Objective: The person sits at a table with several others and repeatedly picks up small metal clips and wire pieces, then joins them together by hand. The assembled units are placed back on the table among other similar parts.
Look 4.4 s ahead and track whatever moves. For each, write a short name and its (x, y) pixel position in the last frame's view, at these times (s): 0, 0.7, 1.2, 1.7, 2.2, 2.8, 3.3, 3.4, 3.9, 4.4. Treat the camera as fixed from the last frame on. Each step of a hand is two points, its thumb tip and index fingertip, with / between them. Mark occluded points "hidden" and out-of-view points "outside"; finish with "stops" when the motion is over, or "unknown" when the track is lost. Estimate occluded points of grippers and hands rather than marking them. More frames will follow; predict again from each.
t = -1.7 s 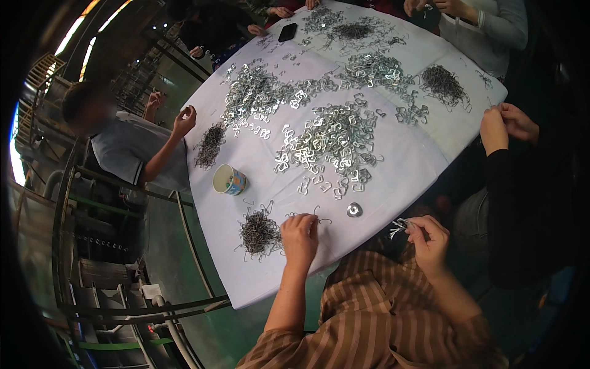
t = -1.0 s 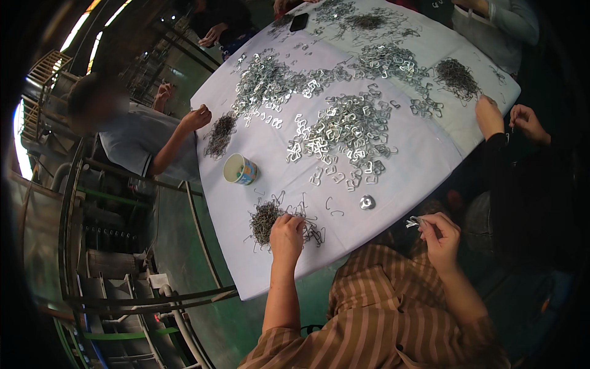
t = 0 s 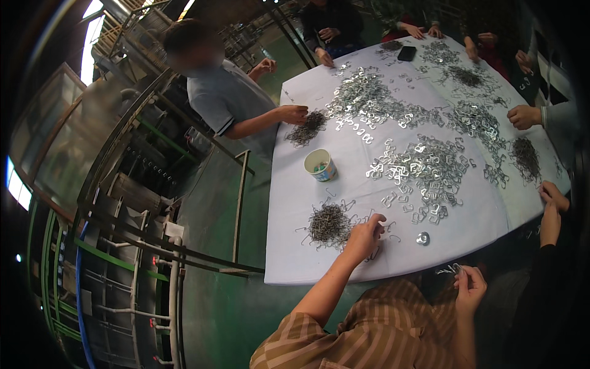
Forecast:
chain of metal clips and wire hooks: (449, 270) (439, 270) (440, 276) (439, 276) (443, 281) (446, 275) (448, 267) stops
silver metal clip: hidden hidden (460, 203) (460, 203) (460, 203) (456, 228) (458, 257) (456, 257) hidden hidden
thin wire hook: (383, 226) (405, 236) (439, 269) hidden hidden hidden hidden hidden hidden hidden
left hand: (380, 229)/(380, 225) (405, 242)/(402, 241) (439, 274)/(438, 270) (436, 273)/(438, 270) (440, 281)/(444, 279) (441, 277)/(445, 273) (444, 270)/(445, 267) (444, 271)/(445, 268) (412, 262)/(412, 259) (370, 257)/(368, 258)
right hand: (463, 271)/(459, 269) (450, 274)/(449, 268) (440, 280)/(441, 271) (439, 281)/(440, 275) (452, 220)/(454, 213) (454, 232)/(454, 234) (454, 264)/(455, 264) (453, 266)/(455, 265) (452, 271)/(455, 271) (448, 272)/(452, 269)

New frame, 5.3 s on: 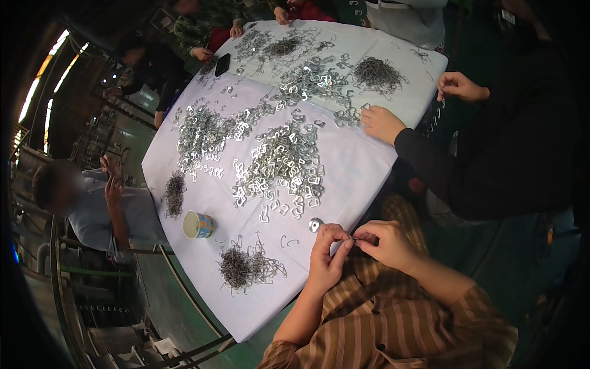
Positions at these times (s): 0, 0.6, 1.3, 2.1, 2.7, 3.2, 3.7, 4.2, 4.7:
left hand: (351, 242)/(347, 240) (344, 243)/(345, 241) (355, 239)/(354, 238) (349, 233)/(345, 229) (349, 239)/(348, 235) (291, 171)/(264, 161) (339, 179)/(334, 161) (320, 167)/(314, 162) (269, 206)/(267, 205)
right hand: (357, 242)/(358, 236) (348, 209)/(347, 201) (309, 183)/(311, 182) (351, 222)/(346, 217) (359, 232)/(354, 225) (373, 233)/(368, 227) (368, 235)/(364, 231) (371, 236)/(366, 231) (375, 235)/(369, 231)

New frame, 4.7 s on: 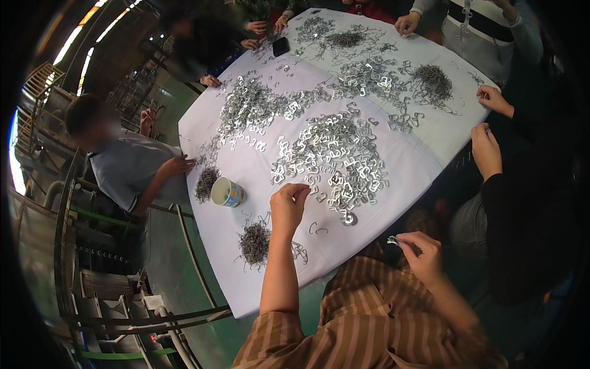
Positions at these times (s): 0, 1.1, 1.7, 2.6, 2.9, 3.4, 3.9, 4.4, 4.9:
thin wire hook: hidden hidden hidden hidden (340, 224) (379, 242) hidden hidden hidden
left hand: (307, 190)/(306, 188) (288, 222)/(286, 220) (293, 230)/(292, 228) (311, 212)/(309, 213) (347, 230)/(344, 231) (380, 250)/(377, 246) (379, 250)/(380, 247) (382, 260)/(385, 256) (384, 255)/(386, 251)
right hand: (404, 242)/(400, 237) (400, 245)/(397, 239) (402, 243)/(399, 237) (397, 246)/(394, 236) (396, 247)/(393, 233) (391, 252)/(389, 238) (399, 244)/(400, 228) (369, 204)/(374, 204) (380, 198)/(382, 200)

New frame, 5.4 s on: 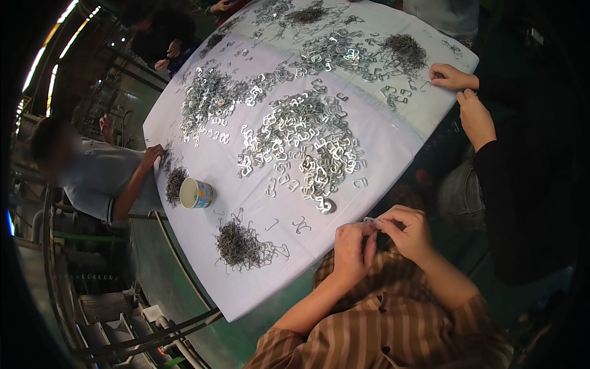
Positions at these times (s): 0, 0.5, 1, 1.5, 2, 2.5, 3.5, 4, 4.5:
left hand: (372, 235)/(371, 232) (343, 230)/(342, 225) (268, 227)/(268, 226) (368, 237)/(367, 235) (362, 234)/(362, 232) (366, 240)/(371, 237) (320, 238)/(318, 236) (262, 231)/(261, 230) (269, 217)/(267, 217)
right hand: (379, 222)/(379, 220) (383, 227)/(384, 225) (381, 232)/(380, 228) (378, 237)/(377, 230) (381, 222)/(382, 217) (363, 184)/(364, 178) (386, 226)/(386, 223) (385, 231)/(385, 228) (380, 234)/(381, 230)

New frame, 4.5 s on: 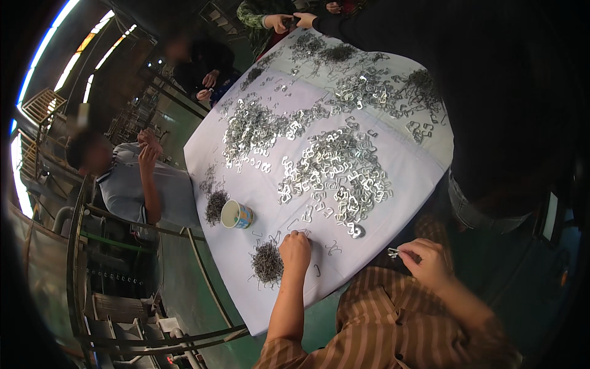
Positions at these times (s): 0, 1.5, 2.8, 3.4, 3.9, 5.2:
chain of metal clips and wire hooks: (394, 253) (400, 254) (409, 255) (395, 242) (401, 249) (401, 247)
silver metal clip: hidden hidden (388, 213) (394, 238) hidden hidden
left hand: (303, 240)/(302, 240) (393, 253)/(391, 249) (393, 251)/(393, 249) (397, 250)/(397, 247) (325, 243)/(326, 240) (396, 252)/(393, 246)
right hand: (403, 254)/(403, 250) (403, 257)/(403, 249) (394, 213)/(391, 209) (403, 243)/(400, 237) (412, 246)/(408, 241) (407, 249)/(409, 230)

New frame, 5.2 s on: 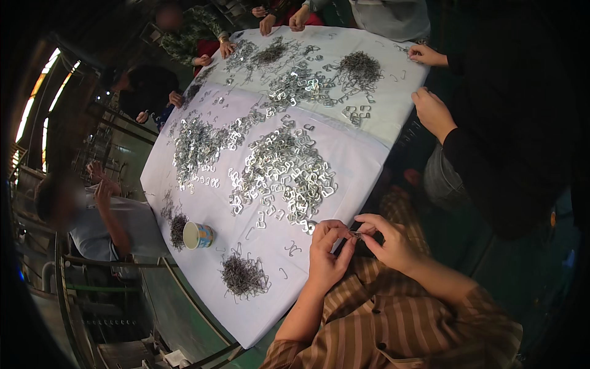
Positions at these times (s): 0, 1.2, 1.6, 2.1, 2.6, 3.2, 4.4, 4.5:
chain of metal clips and wire hooks: (357, 235) (362, 245) (360, 243) (353, 233) (353, 231) (359, 228) (367, 229) (368, 229)
silver metal clip: hidden (327, 190) (353, 193) (347, 224) (348, 229) hidden hidden hidden
left hand: (353, 241)/(348, 236) (360, 250)/(359, 248) (358, 245)/(355, 242) (355, 239)/(351, 236) (350, 240)/(347, 236) (249, 233)/(248, 234) (363, 224)/(360, 224) (364, 224)/(361, 224)
right hand: (364, 236)/(359, 218) (327, 196)/(331, 193) (356, 188)/(357, 189) (356, 222)/(353, 223) (360, 230)/(355, 226) (367, 225)/(363, 220) (371, 233)/(372, 228) (371, 234)/(372, 229)

